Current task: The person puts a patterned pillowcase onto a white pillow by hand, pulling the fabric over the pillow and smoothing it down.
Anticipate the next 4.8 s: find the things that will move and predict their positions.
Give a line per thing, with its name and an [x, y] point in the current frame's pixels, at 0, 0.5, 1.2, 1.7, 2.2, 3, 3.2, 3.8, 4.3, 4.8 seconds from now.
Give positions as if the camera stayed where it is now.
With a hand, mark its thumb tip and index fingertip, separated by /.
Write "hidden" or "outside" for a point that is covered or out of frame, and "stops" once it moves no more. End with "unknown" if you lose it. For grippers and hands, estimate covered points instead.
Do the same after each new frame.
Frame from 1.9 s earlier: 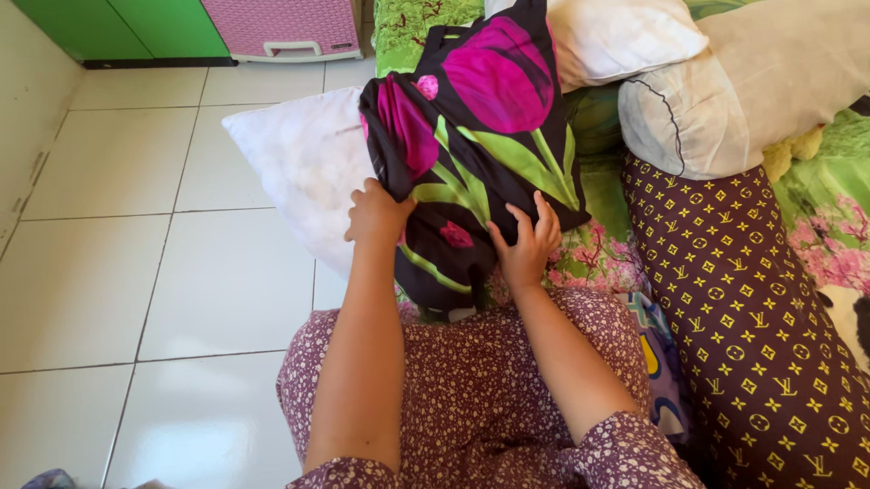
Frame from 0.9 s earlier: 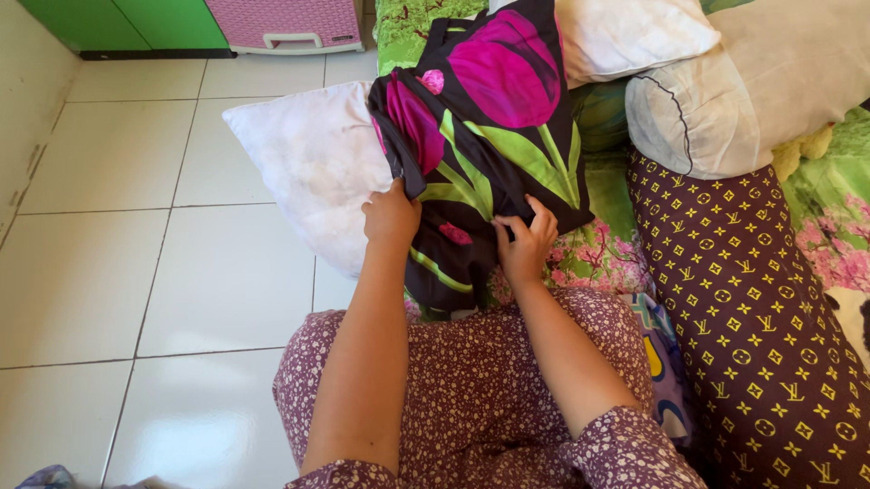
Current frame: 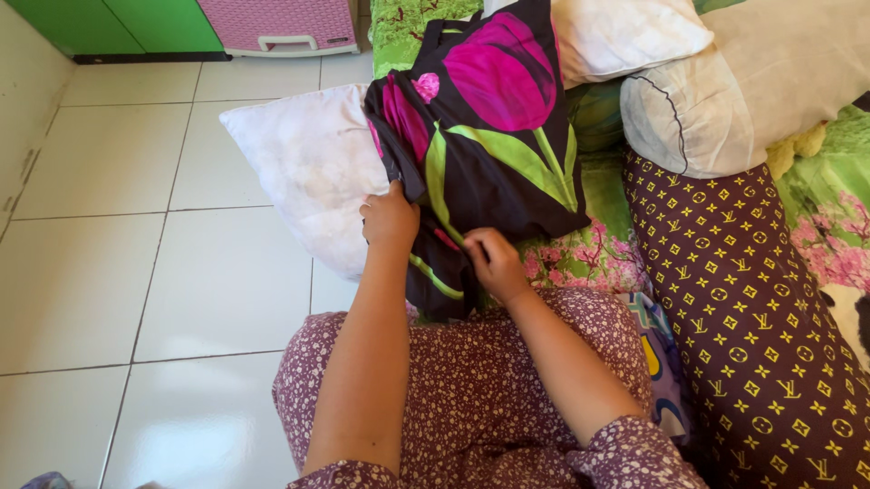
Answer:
white pillow: [313, 163] [312, 162] [312, 163] [306, 164] [305, 163] [309, 166] [308, 166] [302, 169] [306, 174] [314, 181]
left hand: [414, 208]/[397, 183] [414, 208]/[397, 183] [412, 209]/[397, 184] [389, 183]/[370, 167] [405, 182]/[392, 180] [402, 181]/[393, 180] [398, 186]/[389, 170] [392, 173]/[375, 169] [423, 191]/[418, 202] [428, 206]/[427, 213]
right hand: [465, 248]/[468, 243] [475, 227]/[498, 212] [478, 230]/[480, 229] [475, 232]/[478, 230] [473, 234]/[476, 232] [473, 236]/[476, 234] [473, 236]/[477, 234] [472, 237]/[476, 234] [451, 185]/[441, 159] [440, 185]/[426, 159]

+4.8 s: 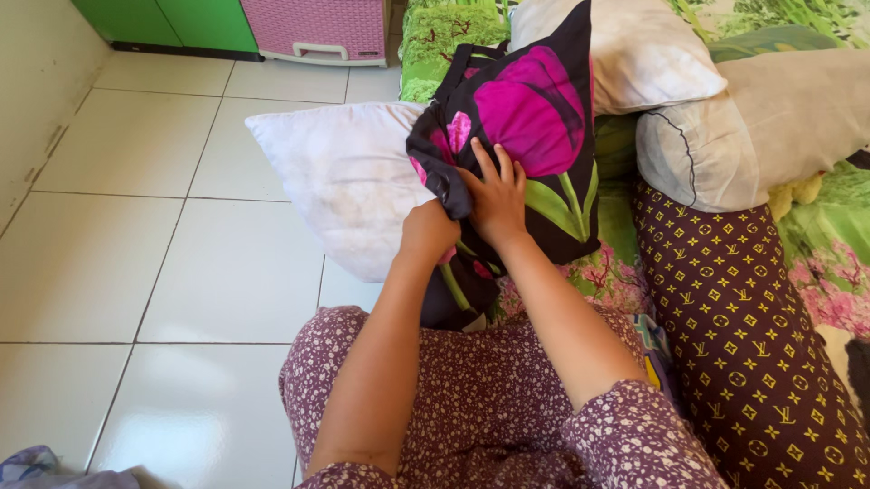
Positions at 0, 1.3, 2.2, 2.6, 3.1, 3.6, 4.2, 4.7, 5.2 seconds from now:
white pillow: [345, 177] [323, 200] [325, 208] [318, 211] [311, 213] [310, 218] [308, 220] [320, 227] [317, 248]
black tulip-print pillowcase: [514, 152] [527, 189] [537, 202] [535, 207] [530, 209] [530, 212] [533, 214] [526, 215] [542, 234]
left hand: [451, 213]/[448, 220] [456, 182]/[426, 168] [424, 165]/[415, 170] [407, 167]/[405, 172] [411, 162]/[408, 169] [387, 175]/[377, 168] [408, 164]/[394, 170] [433, 191]/[425, 177] [456, 217]/[436, 208]
right hand: [465, 194]/[455, 168] [478, 251]/[465, 243] [479, 165]/[481, 149] [477, 174]/[478, 157] [471, 184]/[474, 165] [467, 190]/[469, 171] [471, 194]/[473, 174] [497, 318]/[499, 298] [491, 362]/[488, 338]

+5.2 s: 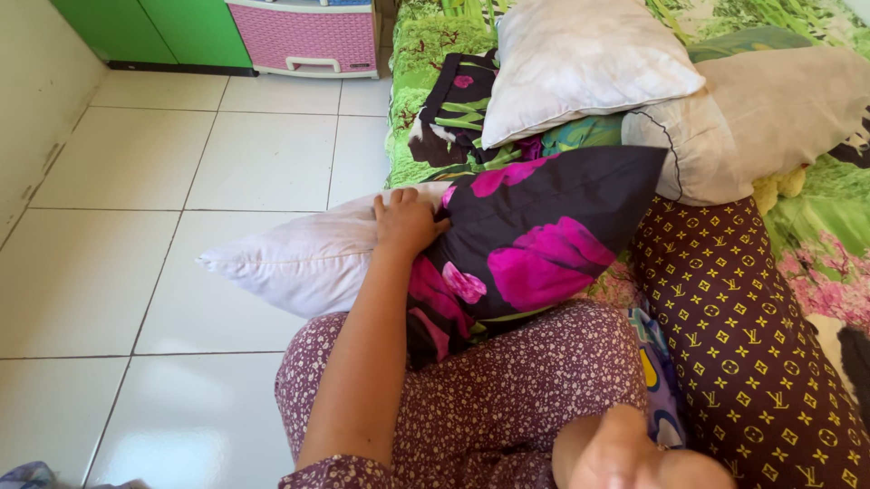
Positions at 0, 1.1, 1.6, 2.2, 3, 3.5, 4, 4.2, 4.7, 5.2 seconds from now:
white pillow: [310, 258] [317, 256] [359, 203] [374, 216] [372, 220] [359, 229] [355, 231] [352, 233] [354, 231] [344, 234]
black tulip-print pillowcase: [530, 238] [566, 246] [562, 194] [557, 225] [548, 222] [539, 221] [535, 227] [535, 226] [535, 225] [522, 221]
left hand: [446, 224]/[426, 215] [441, 179]/[435, 179] [451, 181]/[458, 171] [485, 243]/[484, 226] [463, 182]/[471, 182] [429, 176]/[438, 185] [438, 175]/[440, 172] [434, 180]/[434, 180] [445, 186]/[444, 189] [406, 168]/[406, 176]
right hand: [474, 355]/[471, 331] [465, 164]/[468, 144] [506, 193]/[524, 154] [506, 204]/[517, 174] [498, 228]/[508, 198] [489, 236]/[493, 207] [441, 231]/[456, 210] [447, 238]/[454, 218] [453, 257]/[444, 251] [435, 244]/[440, 251]

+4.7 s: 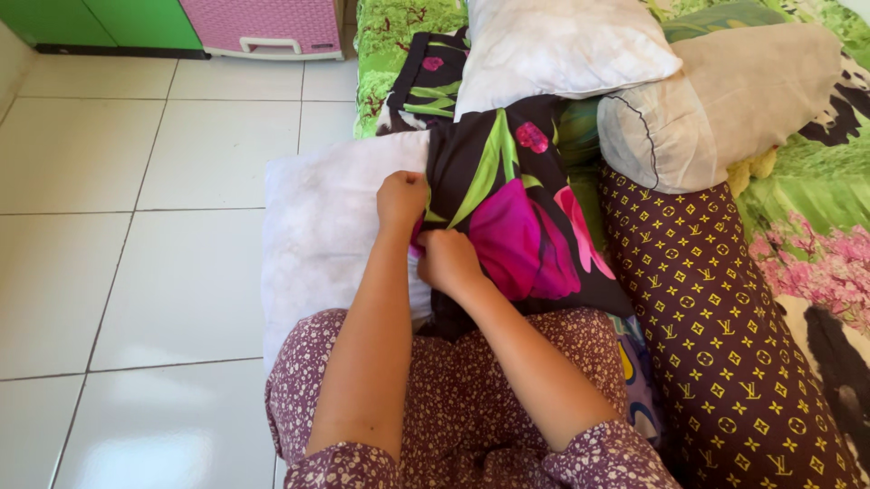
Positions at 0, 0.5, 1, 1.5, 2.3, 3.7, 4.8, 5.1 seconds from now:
white pillow: [326, 231] [315, 235] [316, 227] [328, 220] [317, 228] [310, 160] [290, 157] [282, 157]
black tulip-print pillowcase: [514, 217] [501, 214] [504, 218] [513, 219] [505, 220] [538, 165] [533, 171] [524, 169]
left hand: [420, 179]/[420, 181] [378, 161]/[379, 169] [376, 162]/[376, 167] [426, 141]/[429, 153] [399, 170]/[389, 179] [440, 148]/[430, 144] [401, 143]/[402, 133] [391, 142]/[385, 131]
right hand: [431, 254]/[421, 248] [411, 242]/[417, 249] [450, 196]/[457, 161] [455, 205]/[463, 171] [452, 207]/[459, 173] [518, 197]/[533, 173] [464, 190]/[474, 141] [443, 194]/[466, 144]

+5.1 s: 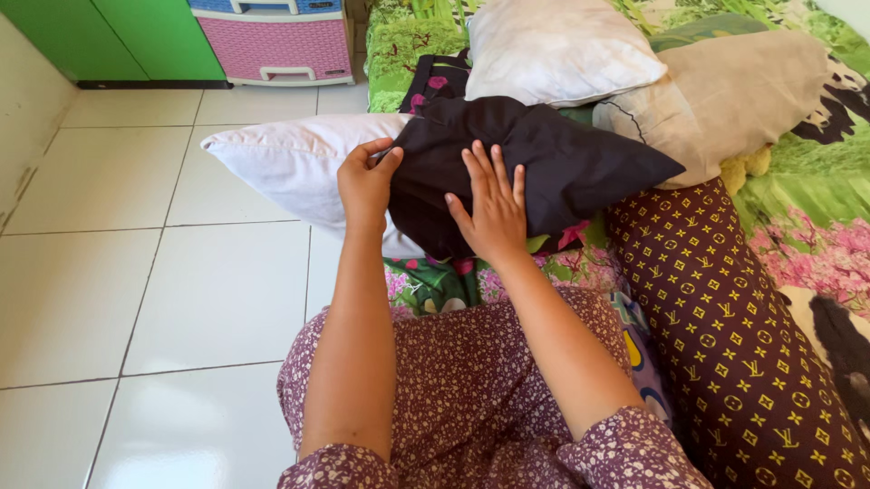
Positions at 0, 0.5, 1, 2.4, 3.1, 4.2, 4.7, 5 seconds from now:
white pillow: [302, 166] [309, 167] [307, 169] [330, 200] [316, 223] [305, 251] [369, 223] [379, 214]
black tulip-print pillowcase: [523, 170] [525, 169] [525, 172] [522, 196] [510, 212] [496, 232] [510, 201] [531, 182]
left hand: [400, 150]/[394, 141] [408, 157]/[396, 170] [408, 165]/[390, 163] [441, 160]/[438, 141] [409, 142]/[396, 137] [399, 178]/[402, 152] [320, 134]/[308, 108] [340, 138]/[338, 131]
right hand: [449, 196]/[469, 149] [457, 197]/[476, 154] [457, 201]/[475, 160] [450, 233]/[465, 198] [445, 255]/[454, 218] [442, 282]/[451, 243] [456, 243]/[468, 207] [472, 225]/[485, 190]

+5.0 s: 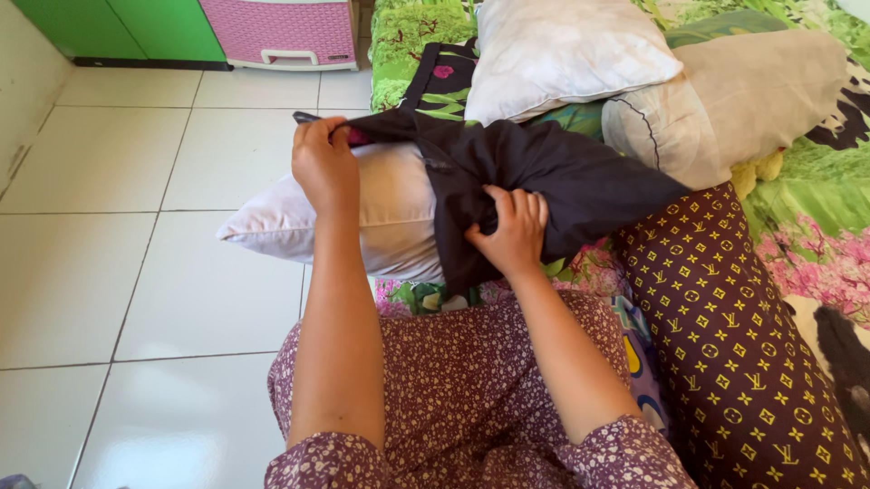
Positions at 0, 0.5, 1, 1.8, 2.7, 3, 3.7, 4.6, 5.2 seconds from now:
white pillow: [381, 211] [394, 213] [397, 200] [412, 173] [462, 241] [476, 246] [458, 210] stops
black tulip-print pillowcase: [537, 183] [564, 161] [553, 146] [551, 137] [537, 67] [548, 68] [545, 70] [543, 77] [543, 80]
left hand: [343, 131]/[341, 123] [322, 115]/[316, 109] [358, 165]/[322, 130] [381, 141]/[336, 138] [398, 166]/[415, 142] [415, 169]/[429, 149] [403, 145]/[369, 147] [408, 155]/[370, 146] [425, 164]/[406, 150]
right hand: [475, 224]/[489, 190] [504, 201]/[517, 159] [507, 183]/[516, 142] [486, 175]/[488, 141] [407, 146]/[389, 122] [428, 152]/[410, 131] [506, 167]/[542, 147] [504, 181]/[522, 168] [506, 182]/[518, 173]

